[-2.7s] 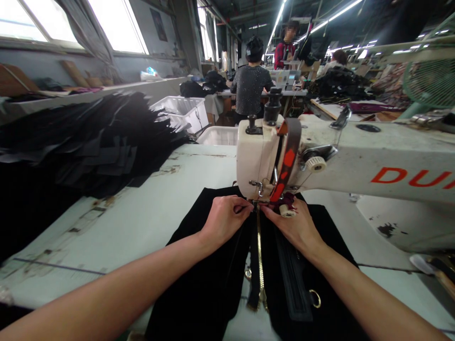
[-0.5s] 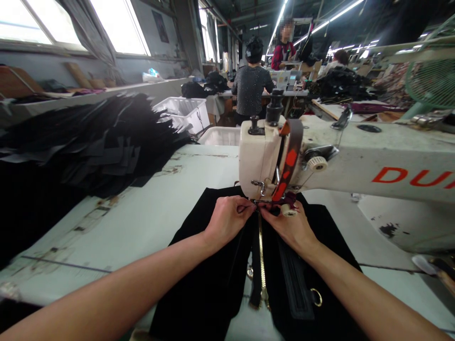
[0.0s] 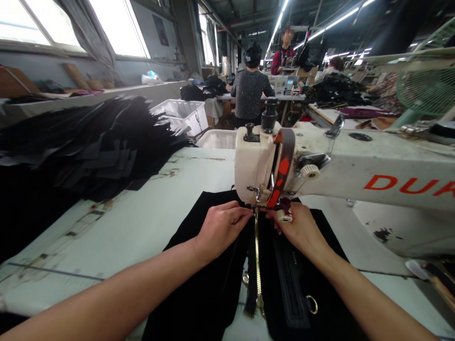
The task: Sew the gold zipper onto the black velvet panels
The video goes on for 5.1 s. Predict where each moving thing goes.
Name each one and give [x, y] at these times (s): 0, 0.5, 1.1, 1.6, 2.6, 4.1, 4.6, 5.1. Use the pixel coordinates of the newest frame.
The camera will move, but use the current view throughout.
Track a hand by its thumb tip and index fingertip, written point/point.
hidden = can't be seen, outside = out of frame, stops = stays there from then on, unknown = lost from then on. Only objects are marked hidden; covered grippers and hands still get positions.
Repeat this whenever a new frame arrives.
right hand: [266, 210]/[269, 220] [254, 214]/[260, 229] [268, 210]/[270, 217] [265, 207]/[266, 208] [258, 210]/[258, 211] [262, 212]/[262, 213] [260, 209]/[260, 212] [258, 210]/[259, 212]

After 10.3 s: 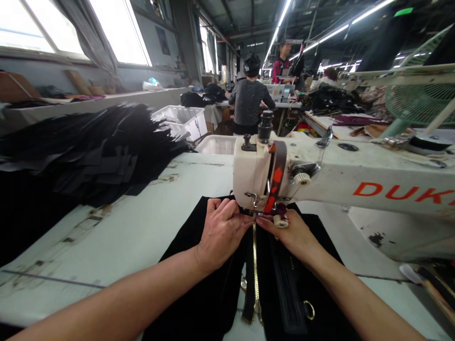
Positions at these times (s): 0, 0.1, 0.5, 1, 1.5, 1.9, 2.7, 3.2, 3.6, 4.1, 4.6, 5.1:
black velvet panel with gold zipper: [294, 273] [294, 273] [294, 273] [294, 273] [319, 279] [317, 273] stops
right hand: [258, 216]/[261, 227] [258, 216]/[260, 224] [260, 215]/[261, 220] [258, 221]/[256, 221] [283, 222]/[280, 225] unknown

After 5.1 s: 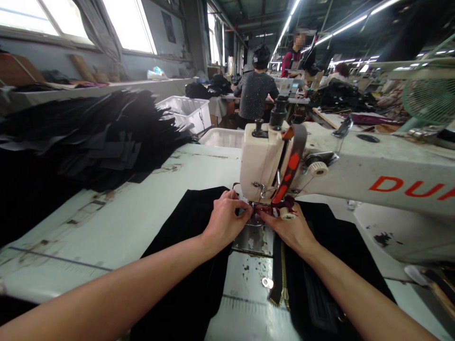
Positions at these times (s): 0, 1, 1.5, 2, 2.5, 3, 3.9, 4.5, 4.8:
left hand: [247, 211]/[253, 213] [247, 210]/[254, 212] [248, 211]/[255, 213] [249, 210]/[253, 214] [250, 210]/[253, 215] [250, 209]/[252, 213] [255, 216]/[257, 214] [246, 211]/[251, 212] [246, 210]/[251, 212]
right hand: [259, 209]/[262, 216] [260, 209]/[262, 216] [261, 210]/[260, 212] [261, 211]/[259, 216] [262, 210]/[260, 216] [263, 209]/[262, 217] [258, 211]/[264, 227] [273, 209]/[273, 216] [272, 209]/[273, 217]

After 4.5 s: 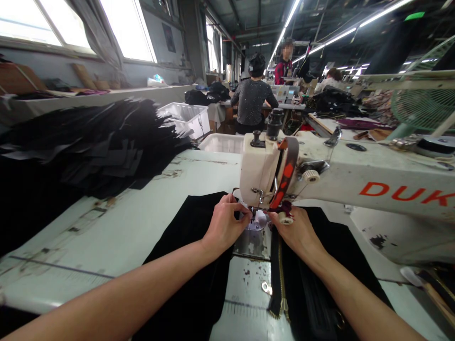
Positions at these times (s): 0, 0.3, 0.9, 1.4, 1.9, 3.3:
right hand: [272, 213]/[272, 220] [271, 213]/[272, 221] [269, 213]/[271, 221] [272, 214]/[271, 220] [262, 215]/[266, 222] [259, 214]/[260, 217]

